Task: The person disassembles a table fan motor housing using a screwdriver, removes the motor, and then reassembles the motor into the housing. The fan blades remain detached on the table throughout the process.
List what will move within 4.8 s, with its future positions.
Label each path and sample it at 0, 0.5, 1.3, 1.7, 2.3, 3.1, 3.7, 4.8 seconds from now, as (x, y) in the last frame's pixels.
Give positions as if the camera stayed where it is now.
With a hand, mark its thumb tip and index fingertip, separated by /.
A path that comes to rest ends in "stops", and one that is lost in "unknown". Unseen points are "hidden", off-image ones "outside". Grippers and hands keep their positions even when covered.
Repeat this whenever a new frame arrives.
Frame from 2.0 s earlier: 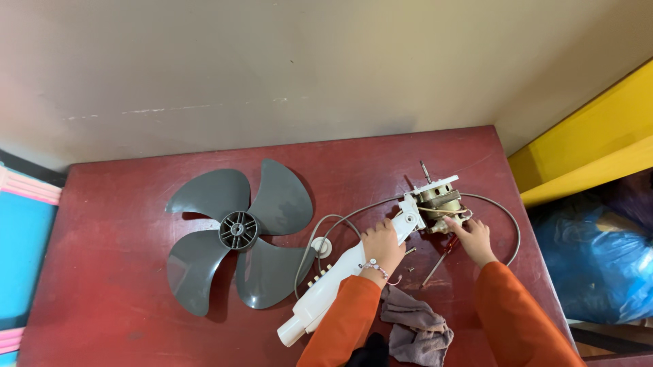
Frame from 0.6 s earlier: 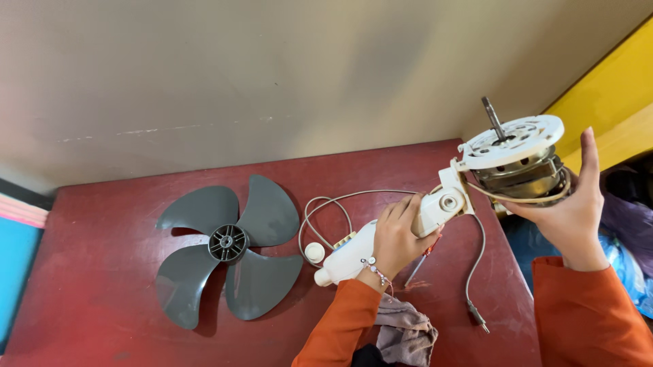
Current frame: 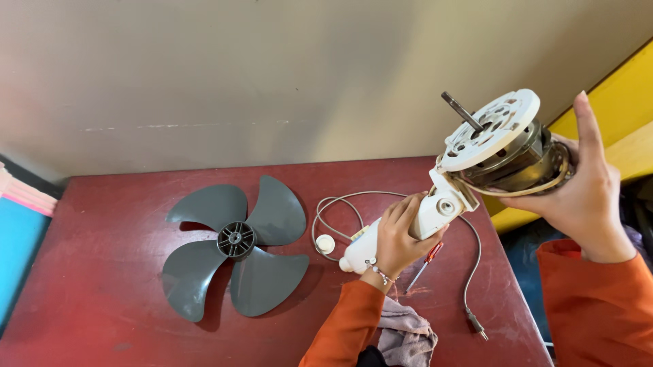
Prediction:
metal fan motor with white front plate: (507, 148) (479, 155) (478, 143) (475, 145) (457, 130) (427, 98) (431, 98) (442, 132)
white fan stand housing with buttons: (396, 230) (398, 236) (395, 233) (398, 233) (395, 224) (390, 205) (390, 206) (389, 222)
left hand: (442, 226)/(424, 195) (436, 235)/(414, 203) (463, 237)/(405, 160) (460, 219)/(415, 169) (447, 206)/(403, 163) (433, 177)/(382, 142) (433, 179)/(379, 146) (409, 224)/(384, 156)
right hand: (501, 193)/(586, 95) (479, 202)/(546, 80) (492, 188)/(524, 74) (490, 187)/(508, 78) (479, 181)/(476, 148) (432, 159)/(431, 140) (431, 163)/(434, 146) (433, 204)/(410, 157)

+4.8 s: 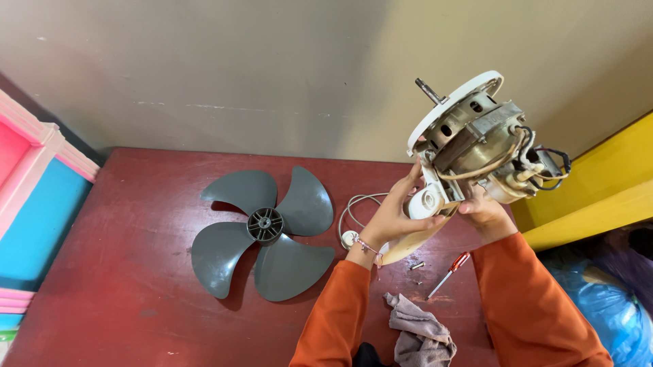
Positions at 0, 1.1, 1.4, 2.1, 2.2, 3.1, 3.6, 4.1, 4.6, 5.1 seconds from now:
metal fan motor with white front plate: (480, 138) (491, 137) (493, 131) (478, 110) (478, 109) (482, 114) (494, 116) (522, 119) (513, 118) (504, 121)
white fan stand housing with buttons: (416, 222) (418, 220) (429, 223) (437, 204) (437, 203) (438, 206) (443, 208) (442, 211) (441, 209) (419, 208)
left hand: (438, 225)/(418, 157) (450, 229)/(435, 188) (447, 190)/(418, 138) (457, 161)/(440, 153) (453, 161)/(437, 151) (433, 156)/(437, 157) (442, 156)/(440, 164) (456, 157)/(457, 152) (448, 157)/(449, 149) (430, 149)/(432, 141)
right hand: (463, 208)/(442, 161) (468, 179)/(435, 142) (490, 166)/(451, 143) (498, 168)/(471, 152) (491, 170)/(472, 151) (499, 173)/(476, 164) (508, 175)/(492, 157) (509, 178)/(498, 157) (467, 185)/(492, 162) (420, 189)/(466, 174)

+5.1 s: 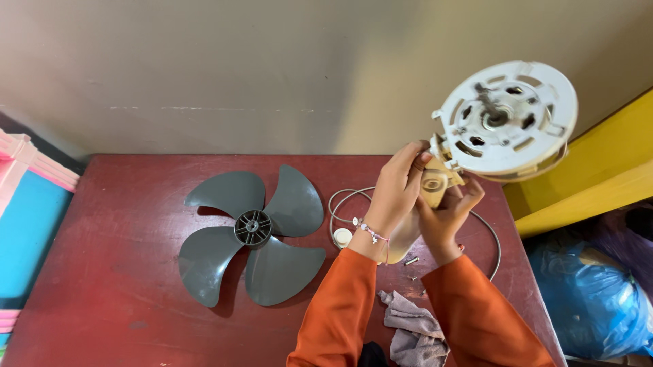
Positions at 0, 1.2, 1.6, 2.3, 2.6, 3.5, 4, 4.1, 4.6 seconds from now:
metal fan motor with white front plate: (507, 120) (508, 112) (508, 125) (505, 117) (482, 114) (475, 116) stops
white fan stand housing with buttons: (416, 214) (416, 215) (420, 222) (426, 224) (427, 224) (427, 225) (419, 221) stops
left hand: (427, 154)/(430, 145) (433, 159)/(428, 151) (435, 177)/(429, 167) (468, 211)/(437, 163) (466, 207)/(428, 155) (426, 175)/(406, 129) (467, 185)/(408, 137) (468, 187)/(409, 140) (468, 182)/(409, 144)
right hand: (418, 191)/(466, 175) (412, 193)/(468, 164) (492, 198)/(487, 157) (550, 141)/(529, 106) (521, 130)/(528, 99) (513, 131)/(533, 99) (515, 132)/(538, 91) (517, 131)/(539, 88) (514, 128)/(532, 89)

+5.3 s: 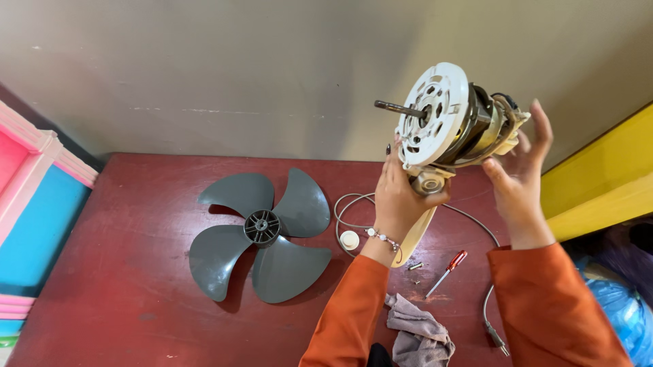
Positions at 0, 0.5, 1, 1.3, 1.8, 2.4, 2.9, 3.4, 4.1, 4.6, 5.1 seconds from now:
metal fan motor with white front plate: (461, 120) (479, 135) (496, 139) (508, 142) (523, 146) (505, 179) (496, 182) (545, 159) (545, 147) (538, 147) (517, 159)
white fan stand housing with buttons: (415, 219) (416, 225) (420, 229) (422, 237) (411, 247) (407, 260) (407, 264) (420, 258) (433, 252) (431, 245) (431, 245)
left hand: (448, 182)/(397, 138) (455, 201)/(414, 142) (452, 226)/(430, 186) (456, 238)/(435, 195) (460, 251)/(439, 206) (471, 273)/(451, 232) (466, 281)/(454, 240) (470, 271)/(457, 226) (465, 261)/(452, 218) (463, 251)/(448, 209) (466, 249)/(449, 206)
right hand: (496, 163)/(534, 127) (478, 186)/(555, 127) (503, 179)/(548, 136) (517, 175)/(554, 145) (535, 180)/(571, 150) (518, 195)/(539, 158) (519, 190)/(534, 166) (584, 192)/(612, 154) (581, 180)/(607, 148) (573, 186)/(602, 155) (547, 193)/(583, 165)

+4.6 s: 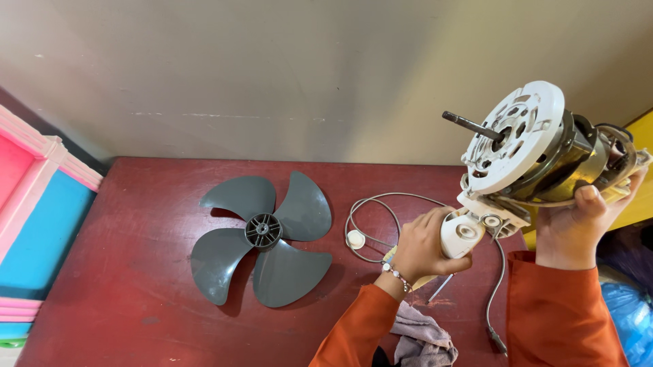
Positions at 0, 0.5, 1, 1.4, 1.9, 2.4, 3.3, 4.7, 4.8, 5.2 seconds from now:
metal fan motor with white front plate: (546, 150) (524, 162) (515, 165) (510, 158) (515, 148) (506, 144) (494, 137) (493, 138) (494, 139) (484, 137)
white fan stand housing with buttons: (436, 249) (436, 248) (436, 247) (432, 244) (446, 241) (450, 238) (433, 239) stops
left hand: (469, 255)/(453, 212) (471, 253)/(454, 209) (474, 253)/(452, 212) (482, 241)/(450, 211) (473, 205)/(461, 159) (477, 197)/(461, 166) (478, 184)/(462, 155) (475, 188)/(463, 160) (474, 188)/(464, 160) (471, 187)/(459, 158)
right hand: (583, 190)/(613, 158) (555, 197)/(593, 168) (541, 199)/(577, 166) (548, 183)/(569, 152) (552, 173)/(574, 135) (499, 196)/(561, 160) (440, 198)/(496, 177) (428, 218)/(476, 206) (431, 217)/(471, 214) (430, 216)/(472, 208)

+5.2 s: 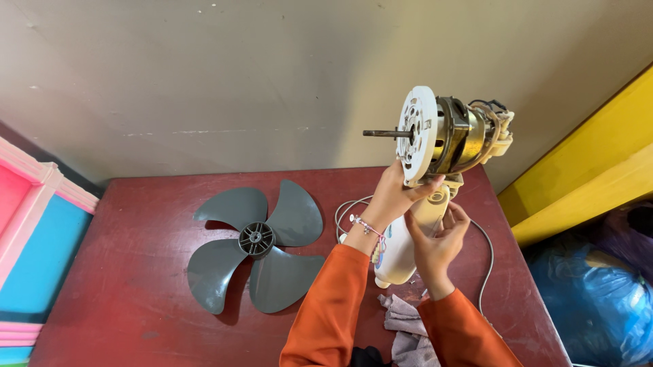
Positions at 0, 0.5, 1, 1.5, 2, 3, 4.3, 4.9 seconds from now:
metal fan motor with white front plate: (449, 136) (454, 137) (458, 139) (461, 141) (432, 140) (416, 145) (467, 150) (483, 152)
white fan stand housing with buttons: (410, 234) (411, 235) (412, 236) (413, 239) (408, 237) (411, 235) (424, 242) (427, 244)
left hand: (441, 183)/(429, 157) (443, 185)/(435, 160) (442, 194)/(431, 154) (447, 204)/(396, 131) (439, 182)/(430, 162) (438, 191)/(433, 168) (461, 221)/(458, 194) (469, 229)/(461, 196)
right hand: (409, 214)/(447, 203) (404, 214)/(460, 186) (409, 213)/(463, 187) (414, 215)/(467, 190) (398, 214)/(447, 183) (465, 201)/(462, 180) (502, 152)/(522, 121) (523, 155)/(540, 134)

